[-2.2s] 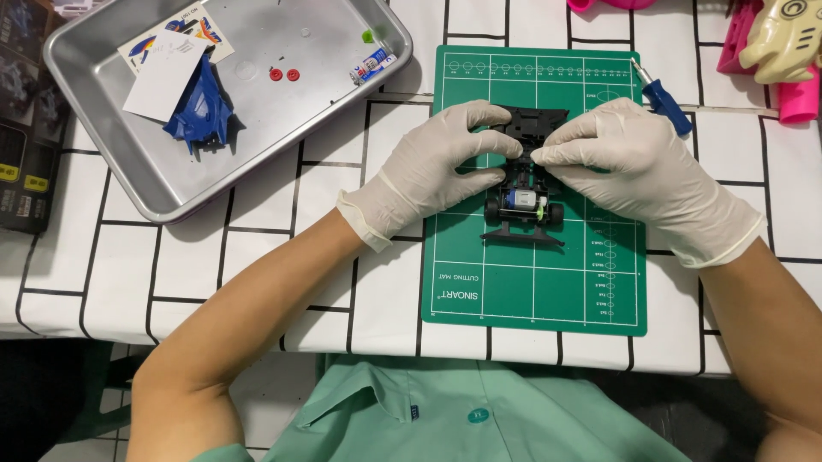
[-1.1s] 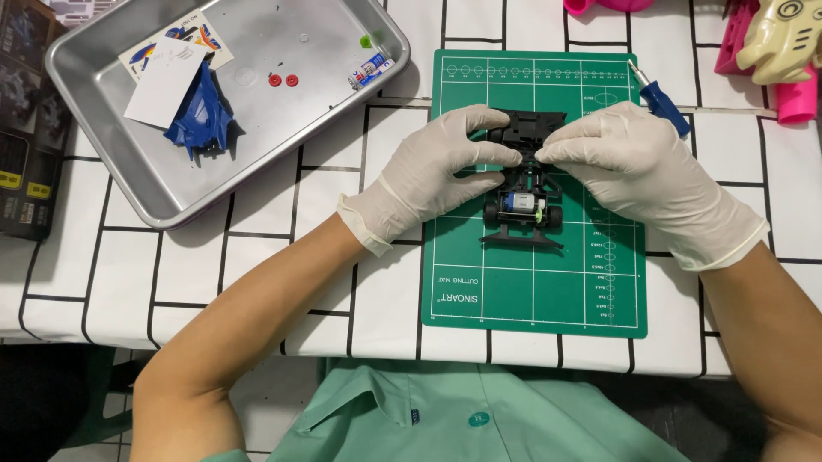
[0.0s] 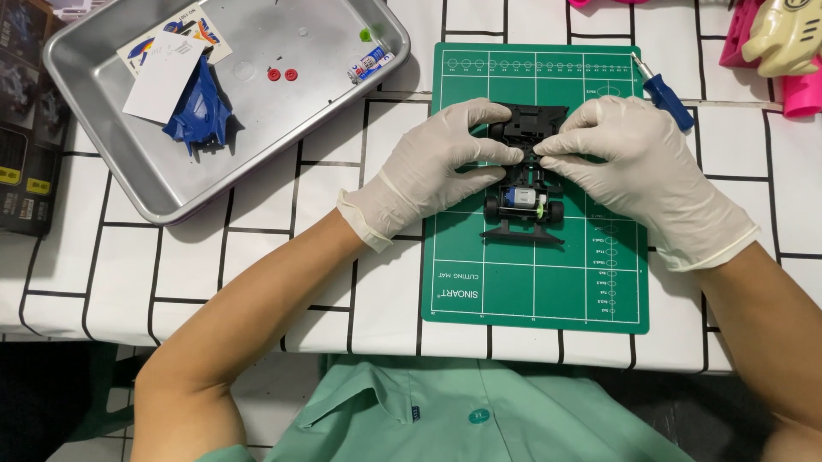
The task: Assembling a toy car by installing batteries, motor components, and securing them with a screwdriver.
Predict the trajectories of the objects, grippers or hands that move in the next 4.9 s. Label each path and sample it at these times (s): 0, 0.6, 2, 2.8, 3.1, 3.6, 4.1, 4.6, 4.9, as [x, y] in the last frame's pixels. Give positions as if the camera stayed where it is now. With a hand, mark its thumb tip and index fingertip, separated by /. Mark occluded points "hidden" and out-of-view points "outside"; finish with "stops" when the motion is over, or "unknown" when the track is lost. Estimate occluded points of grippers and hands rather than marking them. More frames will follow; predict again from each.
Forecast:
left hand: [501, 172]/[520, 155] [501, 172]/[518, 151] [508, 163]/[514, 149] [512, 151]/[498, 145] [514, 146]/[500, 149] [508, 153]/[507, 144] [509, 160]/[509, 118] [486, 142]/[496, 102] [484, 138]/[497, 103]
right hand: [543, 160]/[542, 148] [547, 149]/[545, 143] [535, 161]/[530, 150] [534, 158]/[531, 151] [533, 161]/[532, 151] [538, 159]/[534, 151] [539, 162]/[539, 150] [565, 130]/[564, 111] [558, 138]/[556, 111]

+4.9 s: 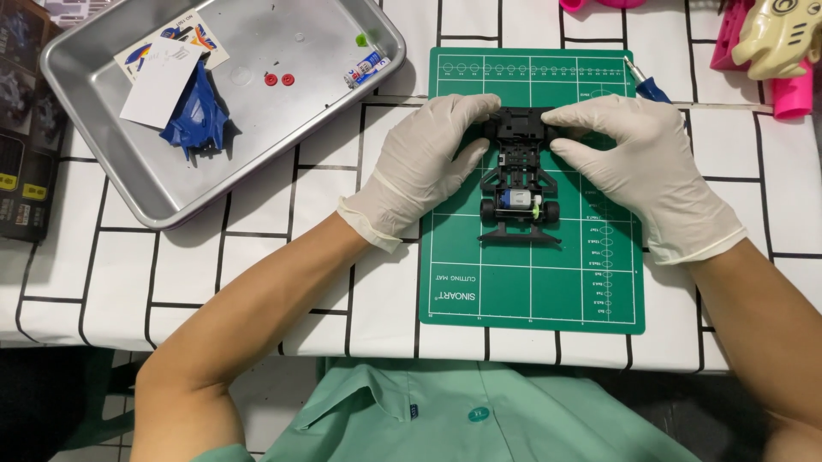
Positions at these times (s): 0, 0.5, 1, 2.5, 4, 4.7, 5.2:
left hand: [480, 142]/[492, 106] [478, 147]/[491, 110] [476, 148]/[490, 110] [476, 147]/[489, 108] [279, 67]/[293, 45] [262, 83]/[288, 58] [269, 77]/[294, 58]
right hand: [552, 141]/[550, 115] [548, 144]/[547, 119] [560, 136]/[548, 113] [581, 110]/[576, 126] [585, 96]/[603, 138] [581, 107]/[599, 87] [586, 115]/[611, 78]

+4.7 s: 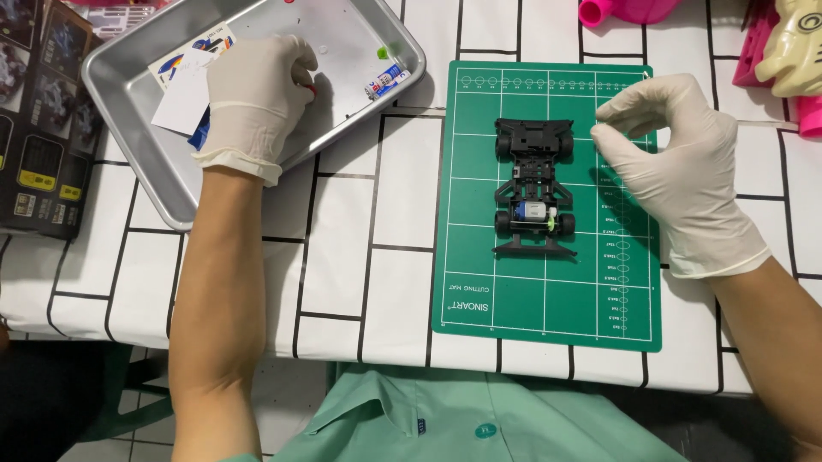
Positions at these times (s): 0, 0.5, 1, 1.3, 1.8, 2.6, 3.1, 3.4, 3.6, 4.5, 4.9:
small red roller: [312, 87] [317, 86] [327, 81] [358, 85] [443, 151] [505, 210] [504, 215] [494, 249] stops
left hand: [284, 93]/[309, 69] [291, 88]/[315, 69] [299, 80]/[328, 60] [335, 82]/[358, 67] [446, 155]/[447, 128] [503, 207]/[511, 176] [502, 212]/[511, 183] [485, 205]/[491, 184] [484, 217]/[493, 191] [488, 259]/[475, 234] [488, 257]/[479, 229]
right hand: [595, 122]/[615, 104] [601, 131]/[626, 95] [601, 128]/[627, 94] [599, 124]/[627, 101] [561, 157]/[591, 136] [505, 207]/[517, 193] [505, 208]/[520, 197] [495, 242]/[495, 227] [493, 246]/[494, 233] stops

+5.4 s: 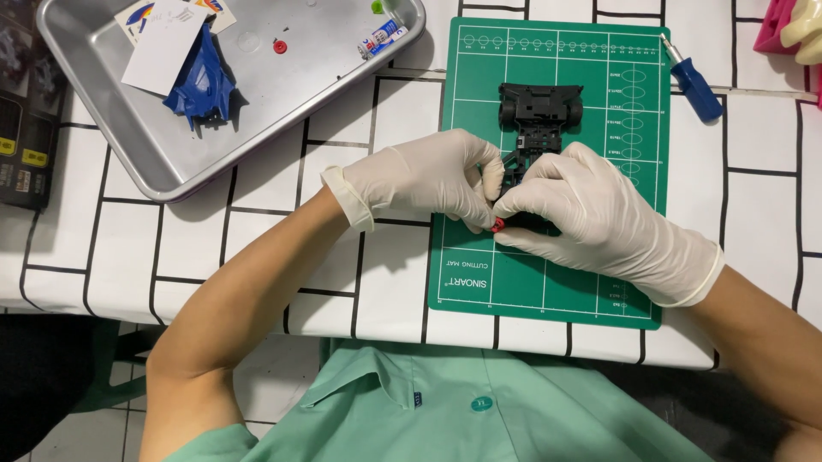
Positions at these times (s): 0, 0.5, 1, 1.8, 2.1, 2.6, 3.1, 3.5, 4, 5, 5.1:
small red roller: [280, 46] [280, 46] [280, 46] hidden hidden hidden [415, 70] [507, 148] [529, 177] [586, 222] [584, 226]
left hand: [499, 228]/[484, 204] [489, 231]/[484, 202] [495, 226]/[483, 203] [270, 38]/[271, 25] [272, 39]/[276, 28] [274, 38]/[279, 25] [414, 75]/[415, 40] [503, 151]/[512, 115] [525, 180]/[539, 131] [535, 251]/[576, 167] [534, 247]/[574, 166]
right hand: [494, 225]/[503, 208] [492, 229]/[499, 208] [489, 232]/[497, 210] [547, 156]/[574, 137] [558, 148]/[582, 131] [567, 135]/[589, 123] [568, 137]/[594, 115] [531, 167]/[561, 134] [521, 177]/[536, 155] [602, 236]/[592, 206] [596, 238]/[588, 206]

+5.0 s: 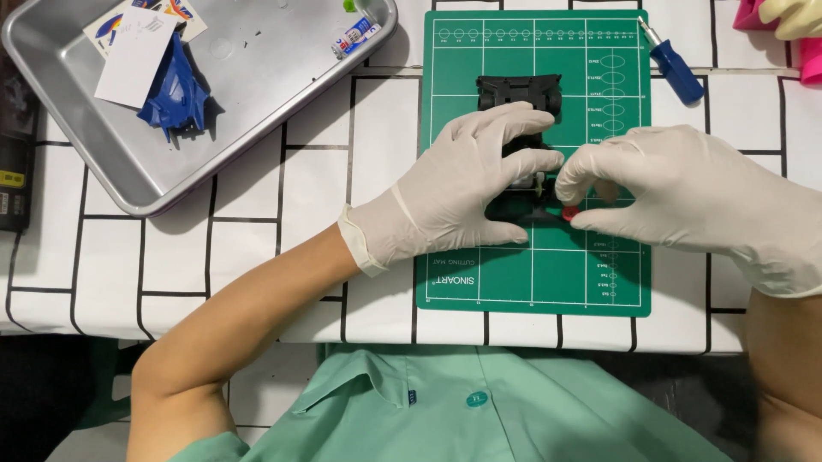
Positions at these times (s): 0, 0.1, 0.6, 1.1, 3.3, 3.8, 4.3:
right hand: [587, 226]/[576, 196] [582, 228]/[571, 197] [578, 229]/[572, 204] [569, 235]/[579, 208] [581, 136]/[585, 104] [593, 124]/[592, 93] [581, 106]/[602, 56]

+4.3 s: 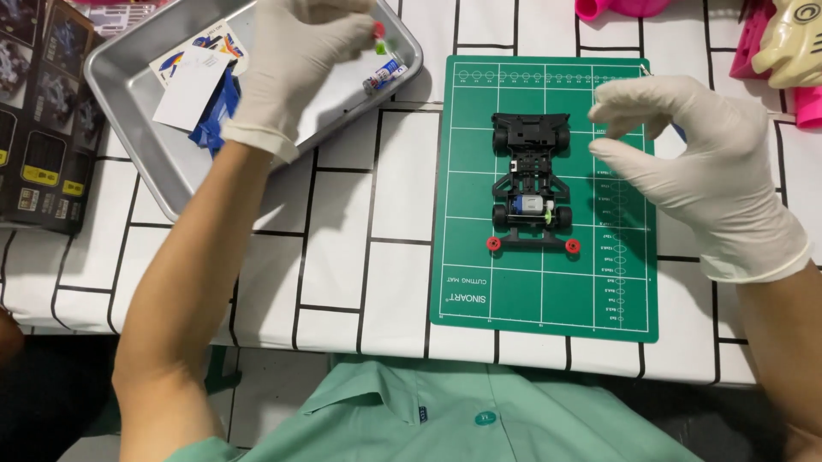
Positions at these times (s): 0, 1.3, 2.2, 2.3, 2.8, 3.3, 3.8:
small red roller: [379, 30] [542, 114] [570, 115] stops
left hand: [373, 25]/[369, 14] [500, 135]/[501, 105] [518, 166]/[507, 92] [517, 169]/[506, 96] [517, 170]/[508, 100] [520, 163]/[507, 96] [520, 163]/[507, 97]
right hand: [588, 139]/[606, 96] [542, 113]/[558, 67] [576, 123]/[569, 83] [575, 123]/[568, 83] [576, 121]/[564, 88] stops

